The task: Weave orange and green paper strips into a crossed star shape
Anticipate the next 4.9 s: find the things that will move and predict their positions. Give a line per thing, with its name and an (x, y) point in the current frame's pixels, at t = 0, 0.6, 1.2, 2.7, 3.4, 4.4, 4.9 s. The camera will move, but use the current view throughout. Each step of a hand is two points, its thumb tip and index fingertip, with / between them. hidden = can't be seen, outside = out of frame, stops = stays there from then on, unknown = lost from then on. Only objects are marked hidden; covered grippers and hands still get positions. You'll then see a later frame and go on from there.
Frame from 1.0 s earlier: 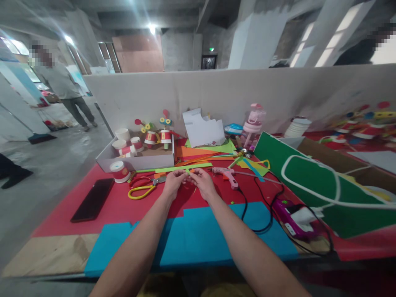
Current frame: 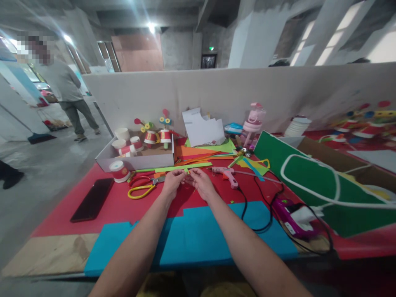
pink hot glue gun: (226, 172) (226, 172) (226, 172) (226, 172) hidden (206, 159) (198, 164)
left hand: (189, 173)/(186, 174) (189, 173)/(188, 173) (189, 173)/(187, 174) (190, 173)/(188, 172) (189, 172)/(187, 172) (183, 168)/(181, 170) (181, 167)/(179, 170)
right hand: (190, 171)/(191, 172) (189, 171)/(189, 170) (189, 172)/(190, 172) (188, 172)/(190, 171) (208, 169)/(210, 167) (205, 164)/(206, 165) (200, 173)/(200, 165)

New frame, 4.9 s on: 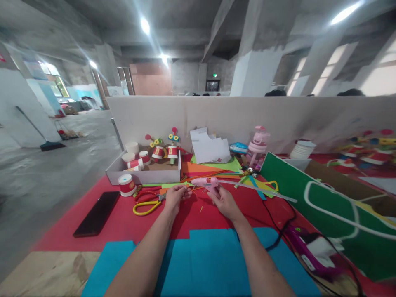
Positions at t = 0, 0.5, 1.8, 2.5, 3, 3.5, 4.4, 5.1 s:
pink hot glue gun: (207, 183) (207, 184) (207, 185) (207, 185) (207, 184) (207, 185) (206, 185) (220, 184)
right hand: (208, 192)/(208, 184) (208, 193)/(207, 183) (207, 194)/(206, 182) (207, 193)/(206, 182) (208, 193)/(207, 183) (208, 193)/(207, 185) (208, 193)/(207, 184) (219, 191)/(219, 189)

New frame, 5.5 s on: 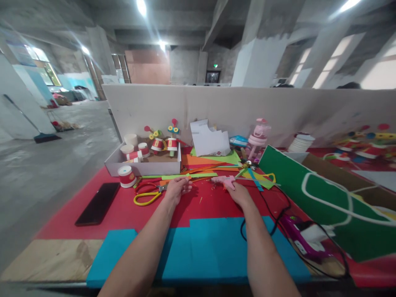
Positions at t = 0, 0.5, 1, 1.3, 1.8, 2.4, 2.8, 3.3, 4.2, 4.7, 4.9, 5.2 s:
folded orange and green paper braid: (189, 179) (191, 178) (194, 180) (195, 181) (196, 181) (198, 181) (199, 181) (199, 181) stops
left hand: (191, 177)/(188, 179) (193, 178)/(191, 179) (196, 181)/(194, 181) (197, 181)/(194, 182) (197, 181)/(194, 179) (196, 183)/(201, 180) (196, 184)/(202, 178) (195, 184)/(202, 179) (197, 180)/(195, 179) (199, 182)/(197, 182) (190, 182)/(191, 180) (148, 197)/(154, 189)
right hand: (227, 185)/(229, 189) (195, 179)/(196, 175) (196, 180)/(197, 179) (196, 180)/(197, 179) (197, 180)/(197, 180) (199, 181)/(200, 181) (201, 179)/(203, 180) (201, 179)/(202, 180) stops

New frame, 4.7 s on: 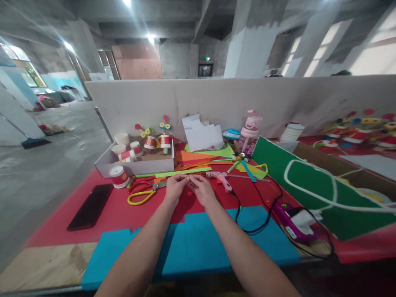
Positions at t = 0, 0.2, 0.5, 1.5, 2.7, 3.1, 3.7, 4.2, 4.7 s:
scissors with yellow and red handles: (145, 191) (145, 191) (147, 192) (168, 201) (172, 200) (164, 199) (134, 208) (131, 210) (131, 210)
left hand: (191, 177)/(189, 177) (183, 178)/(184, 176) (141, 196)/(147, 187) (167, 203)/(171, 187) (170, 202)/(174, 187) (162, 202)/(165, 189) (141, 200)/(143, 192) (190, 184)/(195, 181) (186, 180)/(184, 176)
right hand: (190, 176)/(191, 176) (192, 175)/(194, 174) (190, 174)/(191, 176) (193, 173)/(194, 171) (192, 174)/(193, 172) (194, 173)/(195, 170) (201, 171)/(194, 172) (194, 171)/(186, 175) (187, 179)/(186, 175)

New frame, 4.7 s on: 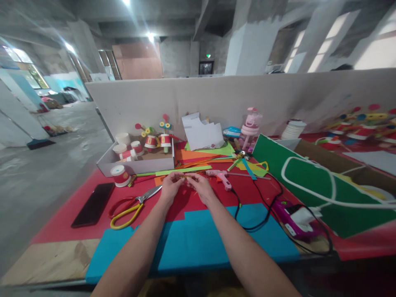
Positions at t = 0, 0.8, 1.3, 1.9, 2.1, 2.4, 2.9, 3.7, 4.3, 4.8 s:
left hand: (185, 179)/(183, 175) (179, 174)/(177, 171) (184, 179)/(183, 175) (182, 175)/(182, 175) (184, 176)/(184, 176) (182, 175)/(181, 173) (183, 177)/(181, 172) (179, 165)/(181, 164) (181, 177)/(180, 180) (183, 176)/(183, 177)
right hand: (186, 178)/(186, 174) (195, 172)/(195, 167) (190, 175)/(191, 174) (189, 177)/(189, 172) (188, 178)/(187, 174) (194, 173)/(193, 169) (192, 174)/(192, 172) unknown

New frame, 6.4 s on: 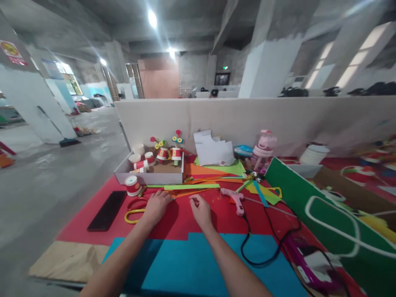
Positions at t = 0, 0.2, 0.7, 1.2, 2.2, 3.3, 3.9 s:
light green paper strip: (192, 186) (192, 186) (194, 182) (193, 192) (212, 189) (208, 190) (188, 208)
orange paper strip: hidden hidden hidden hidden hidden (200, 169) (183, 216)
right hand: (192, 200)/(189, 199) (194, 198)/(191, 197) (194, 192)/(193, 194) (197, 188)/(192, 186) (210, 186)/(205, 189) (206, 186)/(203, 188) (180, 203)/(182, 206)

